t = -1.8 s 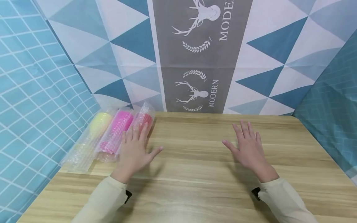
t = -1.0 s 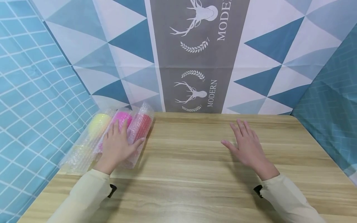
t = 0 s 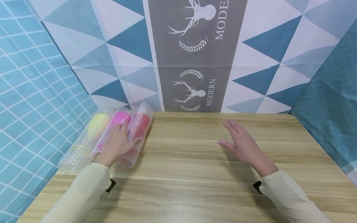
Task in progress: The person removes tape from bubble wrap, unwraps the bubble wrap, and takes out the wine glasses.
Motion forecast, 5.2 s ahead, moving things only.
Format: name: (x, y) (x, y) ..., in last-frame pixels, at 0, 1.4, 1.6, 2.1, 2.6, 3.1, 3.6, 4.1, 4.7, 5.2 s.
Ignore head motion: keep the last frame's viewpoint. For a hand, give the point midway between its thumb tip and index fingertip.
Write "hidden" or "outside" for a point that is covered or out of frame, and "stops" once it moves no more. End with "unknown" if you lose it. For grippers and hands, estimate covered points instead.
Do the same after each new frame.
red plastic wine glass: (138, 132) (139, 132) (143, 133) (157, 141) (176, 151) (185, 149) (189, 145) (191, 143) stops
clear bubble wrap sheet: (137, 135) (139, 136) (142, 138) (156, 145) (175, 156) (185, 154) (189, 150) (190, 149) stops
left hand: (129, 129) (132, 135) (137, 139) (149, 145) (170, 154) (182, 151) (187, 146) (186, 144) (186, 151) (188, 152)
right hand: (219, 133) (216, 138) (216, 139) (215, 139) (214, 139) (213, 141) (210, 139) (209, 140) (210, 140) (209, 137)

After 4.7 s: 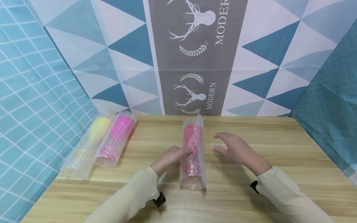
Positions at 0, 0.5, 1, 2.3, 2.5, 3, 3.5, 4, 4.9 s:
right hand: (211, 143) (210, 140) (209, 133) (192, 125) (191, 131) (190, 131) (192, 130) stops

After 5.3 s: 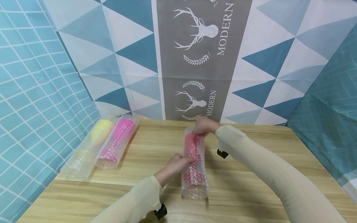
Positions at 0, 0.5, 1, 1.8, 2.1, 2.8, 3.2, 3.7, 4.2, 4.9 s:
left hand: (190, 162) (189, 161) (189, 163) (187, 162) (189, 163) (186, 161) (180, 157) stops
right hand: (194, 134) (195, 134) (195, 133) (198, 133) (199, 133) (205, 132) (206, 131) (208, 129) (210, 129) (217, 135)

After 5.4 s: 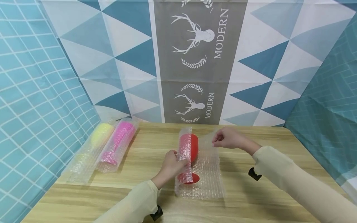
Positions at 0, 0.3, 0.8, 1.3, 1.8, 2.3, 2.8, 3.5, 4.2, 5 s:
clear bubble wrap sheet: (196, 164) (197, 165) (197, 165) (198, 166) (197, 167) (197, 166) (197, 166) (193, 167) (189, 166) (189, 166)
left hand: (180, 160) (180, 160) (179, 160) (180, 160) (179, 160) (182, 154) (184, 163) (164, 160) (153, 169) (158, 165)
right hand: (211, 146) (202, 159) (210, 166) (217, 172) stops

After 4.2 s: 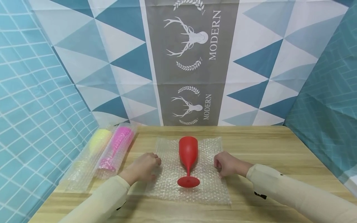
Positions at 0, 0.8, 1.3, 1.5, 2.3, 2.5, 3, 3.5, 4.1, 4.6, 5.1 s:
left hand: (152, 174) (156, 170) (150, 166) (149, 166) (150, 169) stops
right hand: (216, 175) (215, 175) (216, 175) (215, 174) (210, 164) (206, 159) (201, 148) (191, 140) (188, 140) (183, 143) (185, 145)

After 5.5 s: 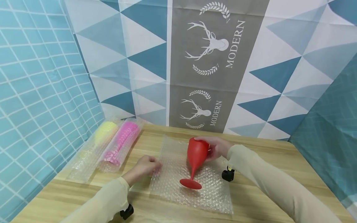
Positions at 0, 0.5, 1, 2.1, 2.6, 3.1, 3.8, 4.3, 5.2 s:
red plastic wine glass: (196, 160) (201, 151) (209, 144) (229, 133) (238, 131) (246, 127) (253, 132) stops
right hand: (196, 145) (202, 134) (212, 124) (229, 123) (239, 121) (252, 117) (261, 122) (260, 125) (264, 120)

